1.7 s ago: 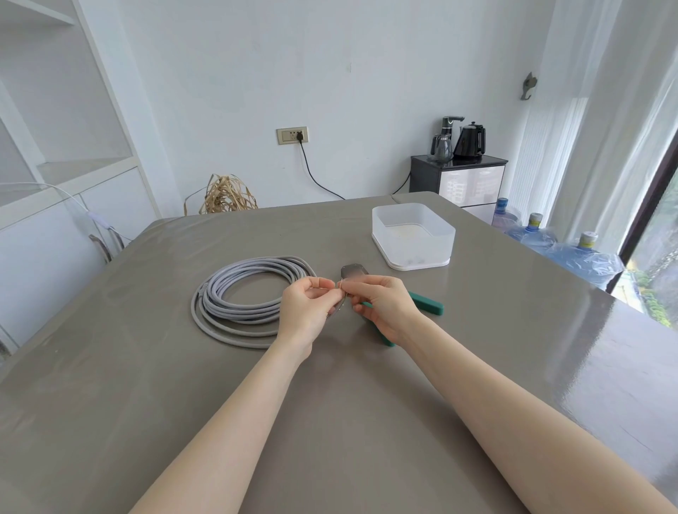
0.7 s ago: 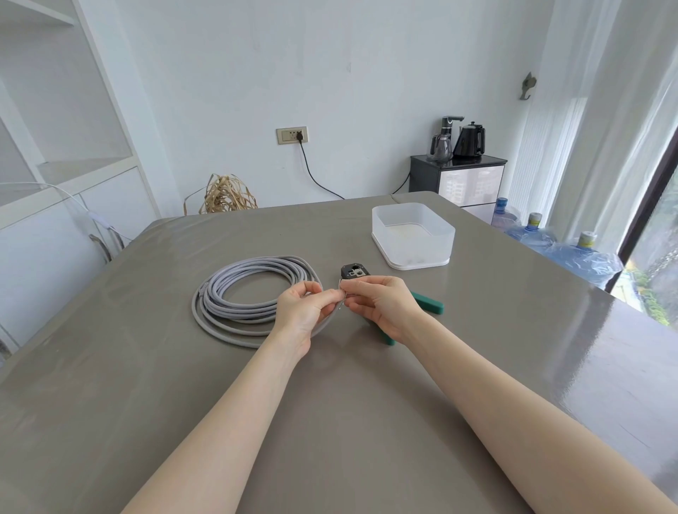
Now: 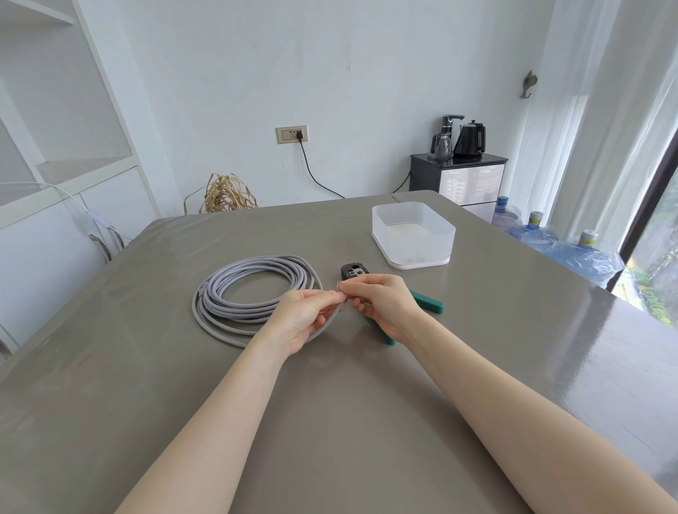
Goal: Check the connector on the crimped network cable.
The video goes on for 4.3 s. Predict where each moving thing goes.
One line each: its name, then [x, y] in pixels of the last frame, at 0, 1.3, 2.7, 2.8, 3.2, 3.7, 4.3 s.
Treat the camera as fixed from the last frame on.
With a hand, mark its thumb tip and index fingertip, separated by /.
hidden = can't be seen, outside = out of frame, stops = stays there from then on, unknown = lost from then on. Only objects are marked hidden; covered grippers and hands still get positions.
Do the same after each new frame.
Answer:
right hand: [338, 290]/[340, 290] [343, 285]/[348, 273] [347, 282]/[350, 275] [346, 285]/[347, 277] stops

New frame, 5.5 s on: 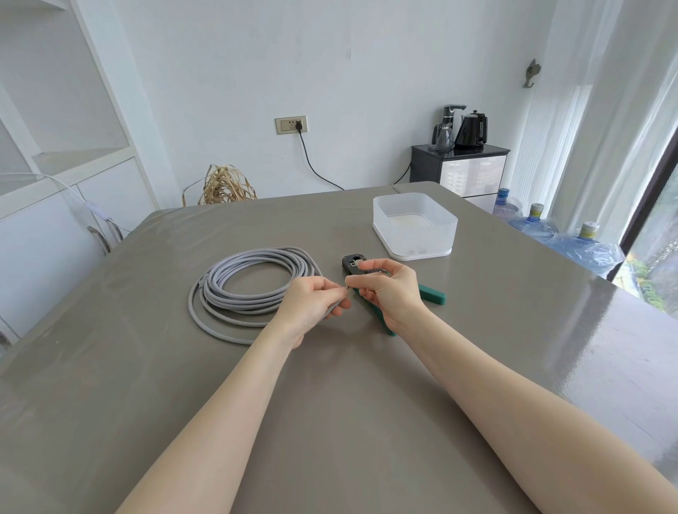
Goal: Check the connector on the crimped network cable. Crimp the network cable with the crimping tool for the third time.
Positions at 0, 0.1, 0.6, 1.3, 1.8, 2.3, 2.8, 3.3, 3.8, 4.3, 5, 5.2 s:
right hand: [343, 282]/[357, 269] [343, 284]/[357, 269] [345, 282]/[362, 270] [345, 280]/[348, 269] [342, 283]/[347, 268] [341, 280]/[359, 264] [345, 281]/[362, 265] [344, 282]/[365, 268] [344, 278]/[360, 267] [369, 277]/[370, 265] [371, 299]/[393, 286] [368, 289]/[388, 280]

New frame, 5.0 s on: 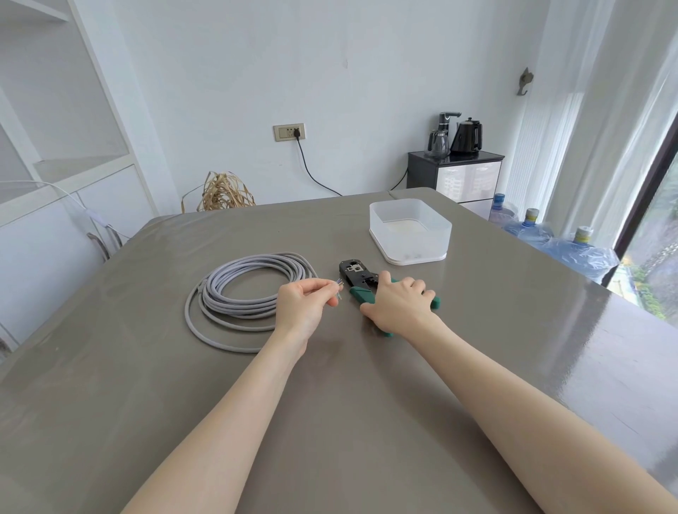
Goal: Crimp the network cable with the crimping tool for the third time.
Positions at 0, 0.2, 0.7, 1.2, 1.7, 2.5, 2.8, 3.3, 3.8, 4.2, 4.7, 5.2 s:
green-handled crimping tool: [371, 291] [365, 284] [353, 261] [350, 250] [351, 245] [340, 254] [351, 251] [366, 255] [362, 260] [357, 262] [350, 264] [345, 266]
left hand: [339, 284]/[342, 291] [339, 284]/[342, 290] [338, 284]/[341, 290] [332, 279]/[337, 285] [341, 282]/[343, 290] [343, 278]/[343, 285] [344, 276]/[347, 282] [353, 280]/[356, 285] [336, 274]/[340, 280] [341, 270]/[346, 276] stops
right hand: [367, 303]/[389, 290] [364, 294]/[384, 285] [346, 262]/[362, 273] [351, 255]/[350, 264] [357, 268]/[357, 271] [355, 299]/[356, 287] [358, 301]/[357, 289] [368, 291]/[361, 290] [367, 294]/[360, 289] [371, 292]/[361, 289] [358, 292]/[359, 294] [356, 292]/[360, 295]

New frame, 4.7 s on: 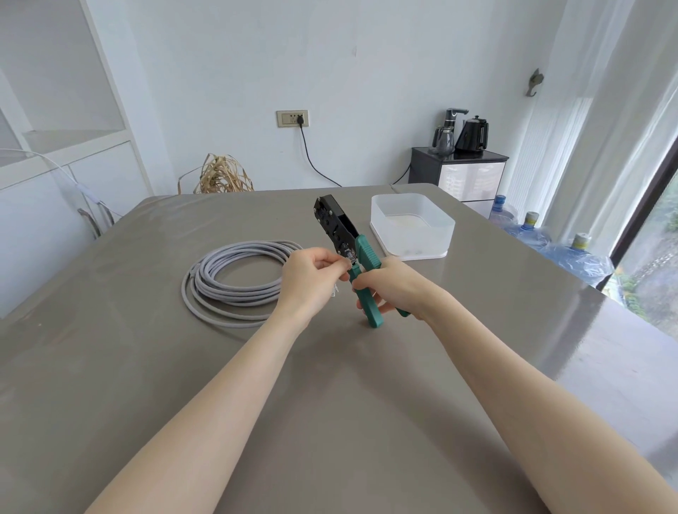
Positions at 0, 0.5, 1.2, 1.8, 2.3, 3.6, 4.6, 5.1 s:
right hand: [357, 285]/[357, 288] [354, 285]/[358, 288] [344, 276]/[359, 290] [345, 278]/[356, 290] [345, 274]/[360, 291] [350, 279]/[357, 291] [366, 280]/[351, 273] [367, 280]/[347, 279]

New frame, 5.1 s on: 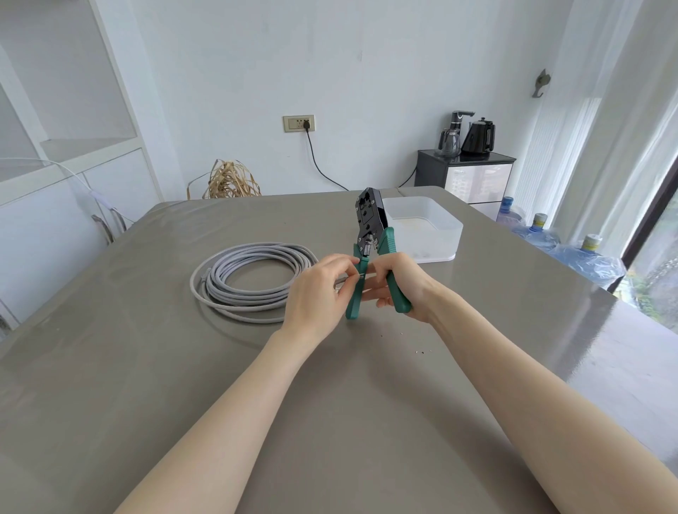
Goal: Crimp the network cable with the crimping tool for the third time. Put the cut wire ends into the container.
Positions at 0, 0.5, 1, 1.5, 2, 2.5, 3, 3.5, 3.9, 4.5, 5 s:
green-handled crimping tool: [374, 248] [375, 246] [382, 241] [389, 260] [401, 260] [398, 268] [400, 268] [402, 269] [408, 268] [412, 271] [412, 271]
left hand: [353, 274]/[355, 279] [358, 280]/[363, 281] [354, 274]/[355, 279] [344, 274]/[345, 282] [335, 272]/[335, 284] [337, 273]/[338, 284] [338, 275]/[339, 287] [338, 278]/[339, 290] [340, 280]/[341, 292] [342, 284]/[342, 295] [349, 290]/[347, 302]
right hand: [376, 283]/[356, 282] [374, 283]/[361, 279] [369, 257]/[363, 267] [380, 283]/[394, 265] [400, 282]/[409, 249] [397, 284]/[401, 275] [398, 275]/[406, 272] [418, 279]/[403, 261] [413, 279]/[388, 277] [387, 292]/[373, 282] [399, 312]/[377, 308]

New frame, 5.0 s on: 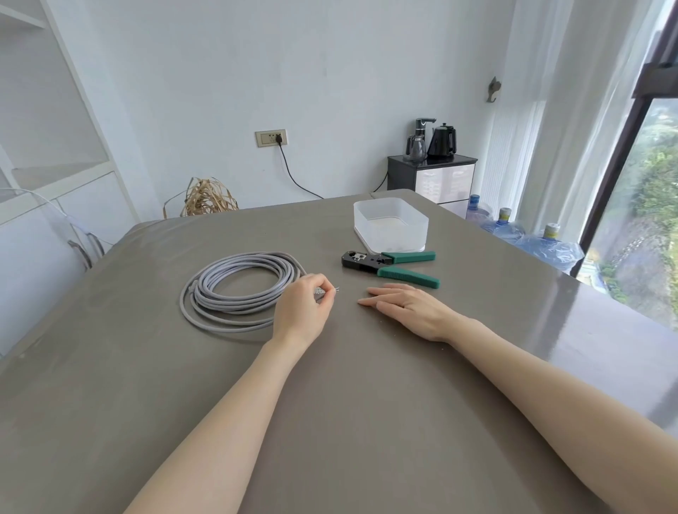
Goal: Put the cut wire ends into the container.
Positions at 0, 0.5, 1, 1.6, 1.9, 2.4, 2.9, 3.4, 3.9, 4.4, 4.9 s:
clear network cable connector: hidden hidden hidden hidden hidden hidden hidden hidden [327, 292] [339, 301] [339, 287]
left hand: [330, 287]/[329, 297] [332, 284]/[333, 295] [322, 281]/[323, 291] [322, 283]/[323, 294] [323, 283]/[323, 293] [325, 283]/[326, 293] [323, 283]/[326, 292] [310, 284]/[314, 292] [307, 289]/[310, 295] [320, 289]/[323, 296] [326, 287]/[330, 292]
right hand: [377, 302]/[357, 301] [364, 317]/[367, 315] [353, 267]/[342, 288] [363, 274]/[352, 288] [370, 286]/[362, 299] [394, 296]/[376, 288] [388, 299]/[369, 278] [366, 287]/[355, 284] [335, 287]/[316, 281] [341, 298]/[339, 297] [344, 286]/[336, 281]

